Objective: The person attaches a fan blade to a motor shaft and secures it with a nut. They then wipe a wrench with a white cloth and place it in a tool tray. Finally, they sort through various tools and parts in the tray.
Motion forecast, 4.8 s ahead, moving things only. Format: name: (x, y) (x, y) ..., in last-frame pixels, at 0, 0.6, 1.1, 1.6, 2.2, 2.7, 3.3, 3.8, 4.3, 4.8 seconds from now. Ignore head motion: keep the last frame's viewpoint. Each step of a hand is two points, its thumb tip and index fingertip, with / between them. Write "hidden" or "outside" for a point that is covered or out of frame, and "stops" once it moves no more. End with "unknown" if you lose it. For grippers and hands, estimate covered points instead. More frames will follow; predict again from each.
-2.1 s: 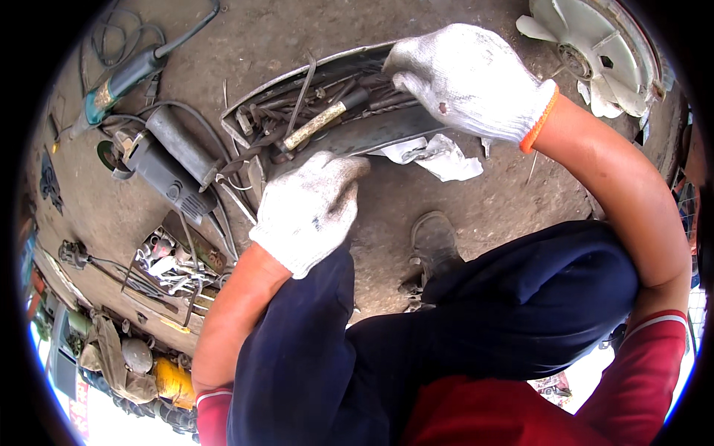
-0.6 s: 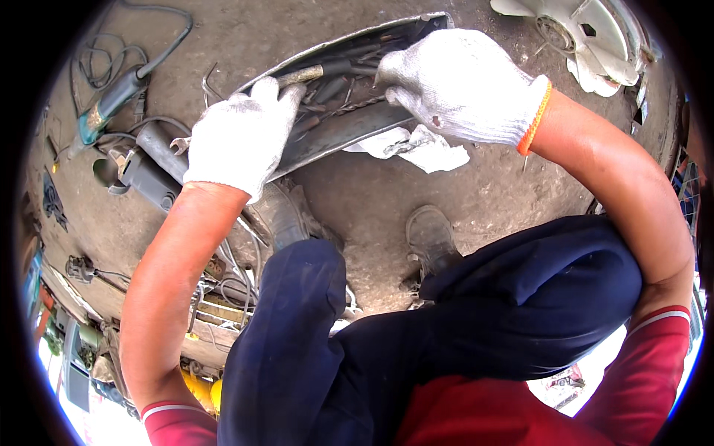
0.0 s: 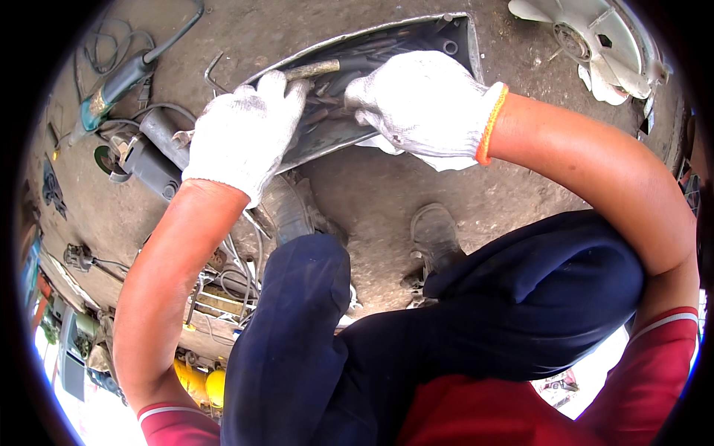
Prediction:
tool with worn yellowish handle: (311, 70) (298, 73) (300, 95) (300, 95) (317, 73) (352, 62) (352, 62) (338, 68) (320, 75) (318, 71)
small open-ended wrench: (184, 137) (164, 158) (149, 176) hidden hidden hidden (395, 156) hidden hidden hidden
bent metal wire with hooked end: (211, 76) (214, 92) (224, 137) stops
orange terminal block: hidden hidden hidden (271, 137) (271, 137) (271, 137) (271, 137) (266, 134) (250, 141) (306, 107)
left hand: (273, 114)/(288, 89) (230, 136)/(257, 95) (239, 150)/(249, 109) (245, 137)/(239, 119) (245, 139)/(249, 111) (249, 148)/(254, 115) (414, 190)/(381, 114) (398, 222)/(396, 198) (368, 211)/(365, 190) (361, 206)/(361, 185)
right hand: (367, 110)/(358, 99) (337, 92)/(329, 83) (417, 66)/(409, 57) (349, 106)/(335, 99) (374, 91)/(372, 87) (434, 58)/(439, 52) (431, 43)/(421, 35) (298, 140)/(294, 129) (367, 94)/(355, 83) (362, 81)/(340, 71)

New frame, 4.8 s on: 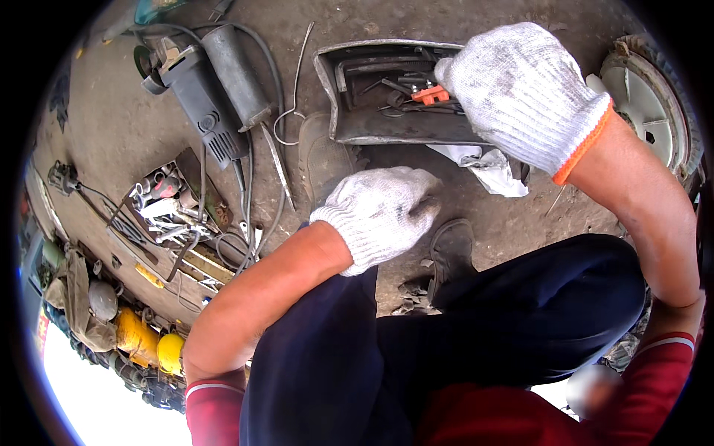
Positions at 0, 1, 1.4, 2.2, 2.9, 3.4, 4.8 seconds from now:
orange terminal block: (431, 96) (477, 121) stops
left hand: (429, 205)/(426, 185) (418, 214)/(427, 190) (417, 213)/(427, 190) unknown
right hand: (482, 97)/(465, 79) (517, 100)/(518, 92) (473, 94)/(452, 73) (491, 106)/(476, 88) (484, 109)/(477, 97) (466, 97)/(457, 78) (462, 103)/(449, 86)

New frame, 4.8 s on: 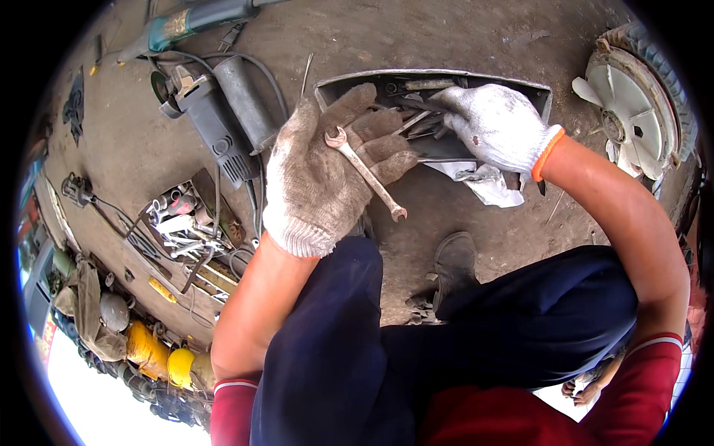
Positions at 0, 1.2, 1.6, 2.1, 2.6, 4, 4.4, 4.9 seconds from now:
small open-ended wrench: (366, 174) (269, 181) hidden hidden hidden hidden hidden hidden
long dark drill bit: hidden hidden hidden hidden (542, 109) (553, 126) (568, 144) (580, 153)
left hand: (306, 103)/(379, 94) (276, 165)/(274, 141) (390, 179)/(403, 156) (414, 122)/(403, 86) (462, 172)/(469, 144) (519, 164)/(525, 149) (384, 146)/(429, 123) (486, 130)/(505, 102)
right hand: (451, 120)/(439, 104) (434, 122)/(430, 118) (461, 123)/(458, 106) (459, 122)/(459, 110) (564, 135)/(564, 126) (578, 152)/(571, 136) (582, 164)/(573, 141) (587, 194)/(585, 168)

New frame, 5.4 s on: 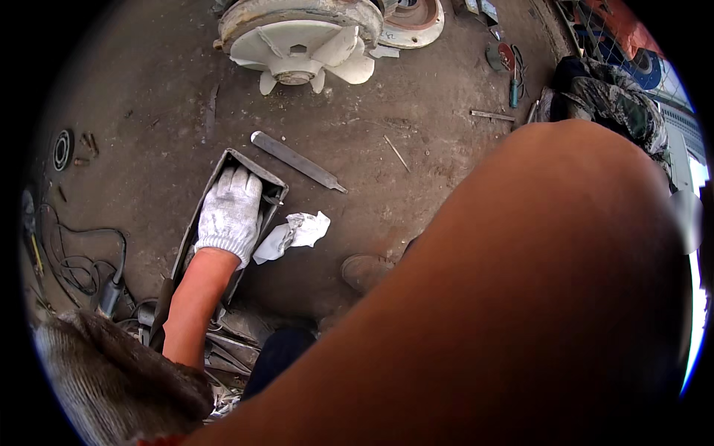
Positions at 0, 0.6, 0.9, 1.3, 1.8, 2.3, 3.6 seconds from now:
long dark drill bit: (162, 312) (107, 319) (187, 240) (254, 192) (254, 208) (269, 234) (296, 159)
left hand: (256, 205)/(252, 178) (250, 209)/(250, 188) (242, 220)/(246, 202) (223, 278)/(226, 261) (236, 243)/(234, 209) (257, 223)/(251, 224) (255, 205)/(256, 192)
right hand: (318, 180)/(283, 168) (331, 165)/(289, 149) (300, 167)/(263, 154) (290, 199)/(270, 186) (285, 225)/(271, 218) (296, 231)/(285, 221) (331, 154)/(321, 149)

